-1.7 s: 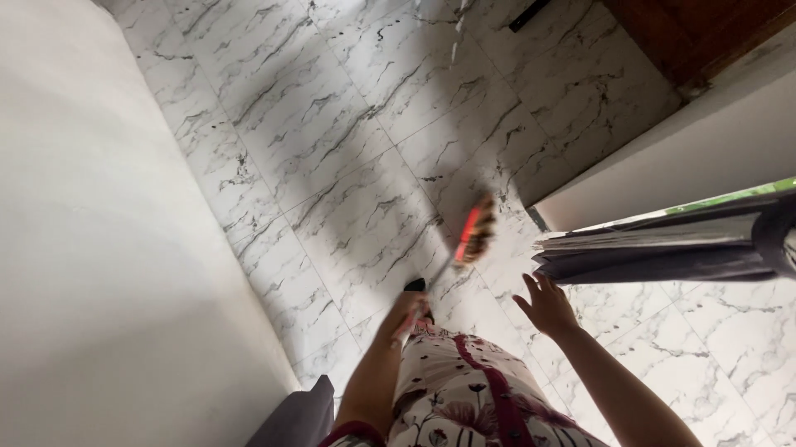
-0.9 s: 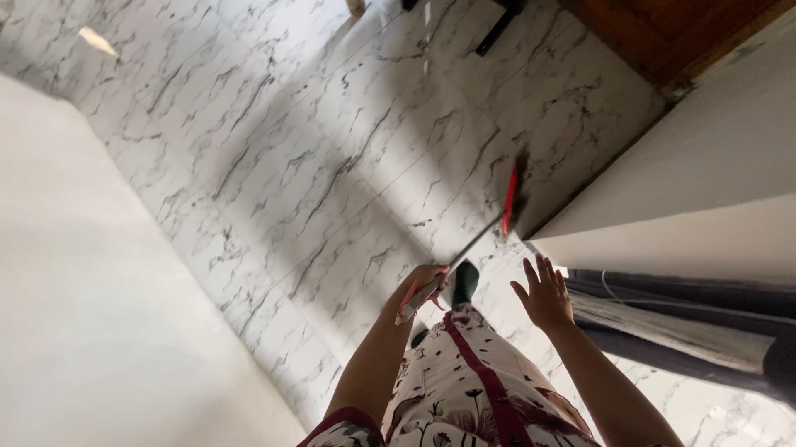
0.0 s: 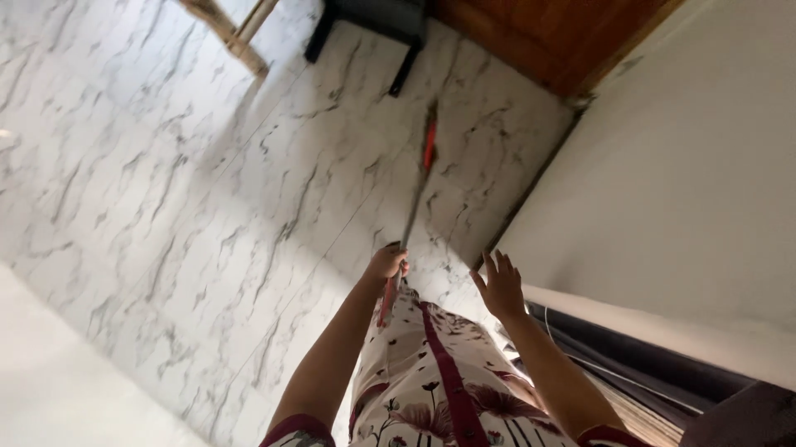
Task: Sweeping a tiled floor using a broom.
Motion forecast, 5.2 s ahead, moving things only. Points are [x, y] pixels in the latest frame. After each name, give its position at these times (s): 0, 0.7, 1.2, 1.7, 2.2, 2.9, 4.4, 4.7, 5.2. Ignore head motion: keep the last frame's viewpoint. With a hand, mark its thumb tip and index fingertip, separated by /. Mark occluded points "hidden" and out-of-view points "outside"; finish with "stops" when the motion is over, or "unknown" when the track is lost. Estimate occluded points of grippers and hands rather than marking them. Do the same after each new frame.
red-headed broom with grey handle: [419, 194] [402, 152] [499, 67] [539, 109] [490, 47] [438, 72] [410, 172] [473, 216] [372, 259]
left hand: [409, 248]/[412, 252] [382, 176]/[385, 182] [477, 140]/[484, 125] [414, 110]/[409, 95] [443, 98]/[424, 67] [405, 116]/[390, 94] [375, 210]/[377, 182] [361, 252]/[363, 221] [322, 295]/[321, 263]
right hand: [470, 273]/[487, 250] [453, 190]/[471, 181] [485, 125]/[476, 127] [516, 167]/[518, 175] [519, 86]/[521, 97] [469, 126]/[475, 129] [434, 232]/[436, 239] [458, 267]/[461, 278] [373, 319]/[384, 318]

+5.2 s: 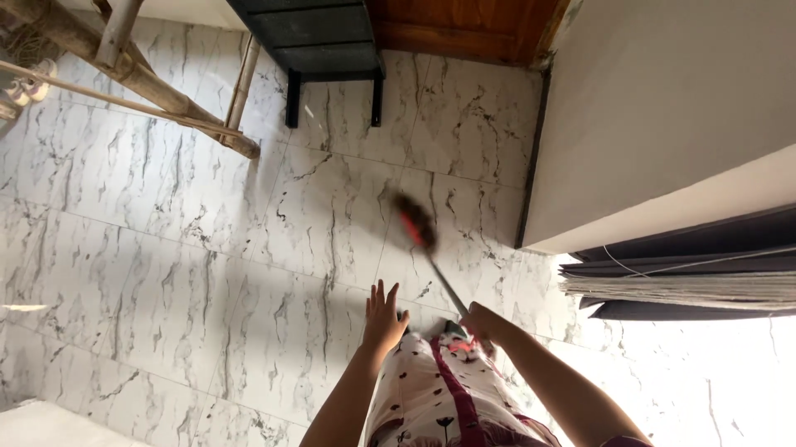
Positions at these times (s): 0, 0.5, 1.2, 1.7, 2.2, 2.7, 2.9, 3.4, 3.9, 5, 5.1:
red-headed broom with grey handle: [434, 266] [492, 237] [396, 189] [381, 158] [333, 66] [312, 81] [288, 110] [257, 78] [220, 147] [244, 148] [267, 141]
left hand: [408, 311]/[395, 282] [421, 308]/[409, 279] [362, 237]/[348, 214] [332, 193]/[316, 175] [330, 132]/[310, 123] [323, 130]/[302, 134] [323, 136]/[305, 139] [295, 131]/[277, 136] [259, 171]/[237, 175] [331, 167]/[316, 186] [350, 158]/[338, 178]
right hand: [460, 321]/[469, 317] [514, 294]/[517, 296] [438, 221]/[445, 225] [425, 197]/[429, 198] [390, 77]/[392, 78] [352, 96]/[354, 97] [349, 105]/[352, 107] [318, 74]/[323, 75] [266, 111]/[275, 115] [292, 121]/[299, 117] [308, 127]/[318, 122]

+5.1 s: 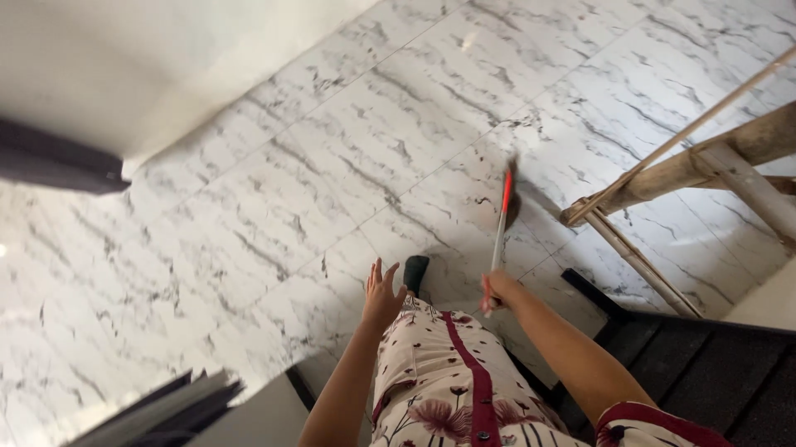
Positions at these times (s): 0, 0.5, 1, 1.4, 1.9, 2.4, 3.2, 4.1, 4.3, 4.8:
red-headed broom with grey handle: [501, 227] [394, 260] [420, 304] [312, 340] [259, 405] [323, 283] [248, 311] [163, 317] [181, 273] [185, 175]
left hand: [405, 287]/[396, 262] [371, 363]/[358, 343] [342, 400]/[331, 376] outside/[293, 433] outside [315, 416]/[291, 402] [235, 387]/[205, 375] [171, 380]/[137, 375] [160, 336]/[132, 328] [122, 268]/[98, 255]
right hand: [487, 274]/[483, 287] [431, 300]/[435, 305] [412, 351]/[415, 358] [358, 402]/[367, 396] [334, 418]/[340, 411] [355, 344]/[363, 339] [302, 301]/[307, 302] [215, 318]/[219, 318] [229, 274]/[237, 273] [225, 211]/[234, 206]

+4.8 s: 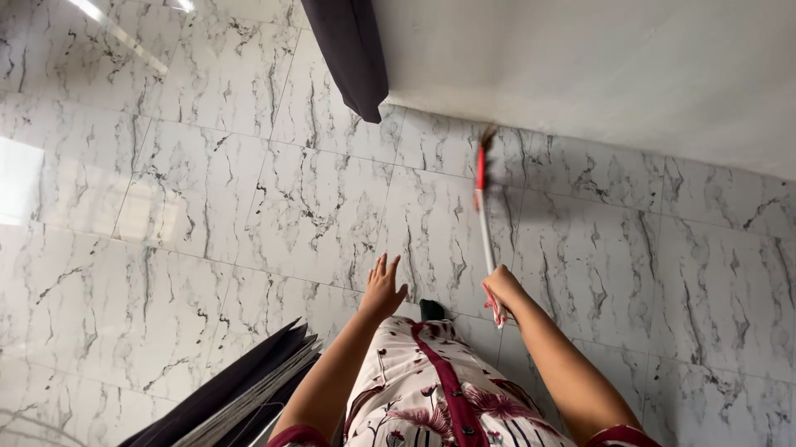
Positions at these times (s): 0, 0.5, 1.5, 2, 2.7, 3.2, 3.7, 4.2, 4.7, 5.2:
red-headed broom with grey handle: [484, 217] [363, 185] [335, 96] [469, 134] [478, 132] [583, 102] [556, 133] [600, 77] [590, 115] [597, 85]
left hand: [407, 286]/[397, 254] [340, 227]/[337, 198] [287, 174]/[285, 151] [328, 160]/[331, 138] [409, 130]/[417, 110] [470, 117]/[481, 97] [512, 109]/[526, 95] [530, 43]/[550, 30] [531, 53]/[551, 54] [554, 47]/[570, 45]
right hand: [489, 281]/[497, 281] [390, 230]/[394, 232] [348, 129]/[353, 138] [447, 183]/[445, 187] [495, 177]/[491, 186] [549, 145]/[549, 151] [563, 181]/[560, 185] [563, 105]/[560, 112] [555, 135]/[547, 140] [558, 114]/[554, 123]

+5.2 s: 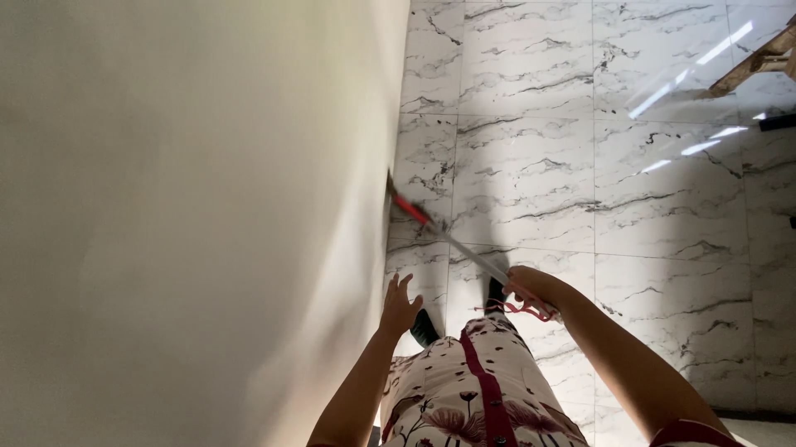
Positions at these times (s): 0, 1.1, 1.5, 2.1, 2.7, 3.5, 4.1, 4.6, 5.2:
red-headed broom with grey handle: [453, 242] [502, 204] [481, 156] [485, 138] [500, 176] [450, 158] [504, 76] [584, 172] [513, 179]
left hand: [422, 296]/[410, 273] [476, 229]/[456, 203] [451, 230]/[430, 204] [461, 239]/[438, 215] [470, 214]/[452, 193] [423, 173]/[416, 151] [519, 146]/[511, 142] [524, 204]/[530, 191] [484, 207]/[475, 208]
right hand: [502, 288]/[506, 288] [558, 214]/[557, 223] [509, 204]/[512, 202] [510, 182]/[512, 190] [546, 195]/[552, 202] [485, 175]/[488, 184] [508, 146]/[512, 155] [590, 233]/[617, 235] [599, 265]/[627, 254]

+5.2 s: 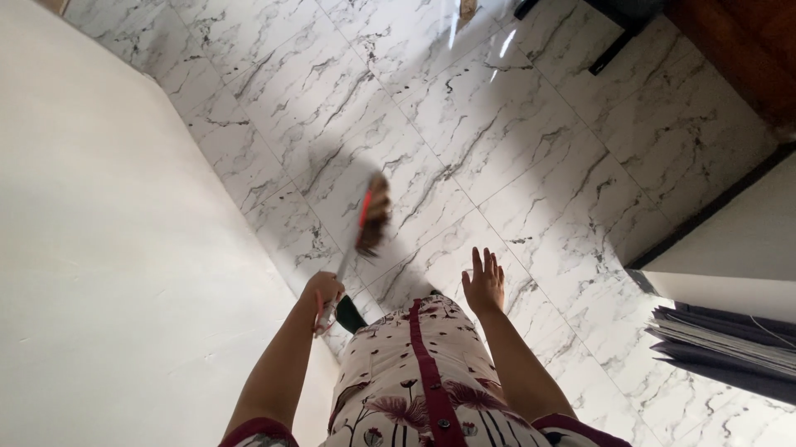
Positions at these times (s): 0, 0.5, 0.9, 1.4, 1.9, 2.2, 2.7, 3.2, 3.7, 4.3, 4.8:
red-headed broom with grey handle: [352, 246] [457, 220] [434, 199] [451, 105] [503, 101] [474, 58] [593, 27] outside outside outside outside
left hand: [347, 288]/[340, 295] [423, 259]/[424, 257] [409, 226]/[406, 231] [435, 146]/[433, 151] [478, 135]/[476, 138] [485, 107]/[477, 113] [570, 60]/[567, 66] [521, 2]/[519, 10] outside [532, 13]/[527, 20] outside
right hand: [462, 270]/[476, 244] [507, 278]/[529, 256] [512, 242]/[534, 218] [524, 162]/[546, 137] [582, 122]/[603, 98] [608, 96]/[626, 73] [646, 71]/[666, 48] outside outside outside outside

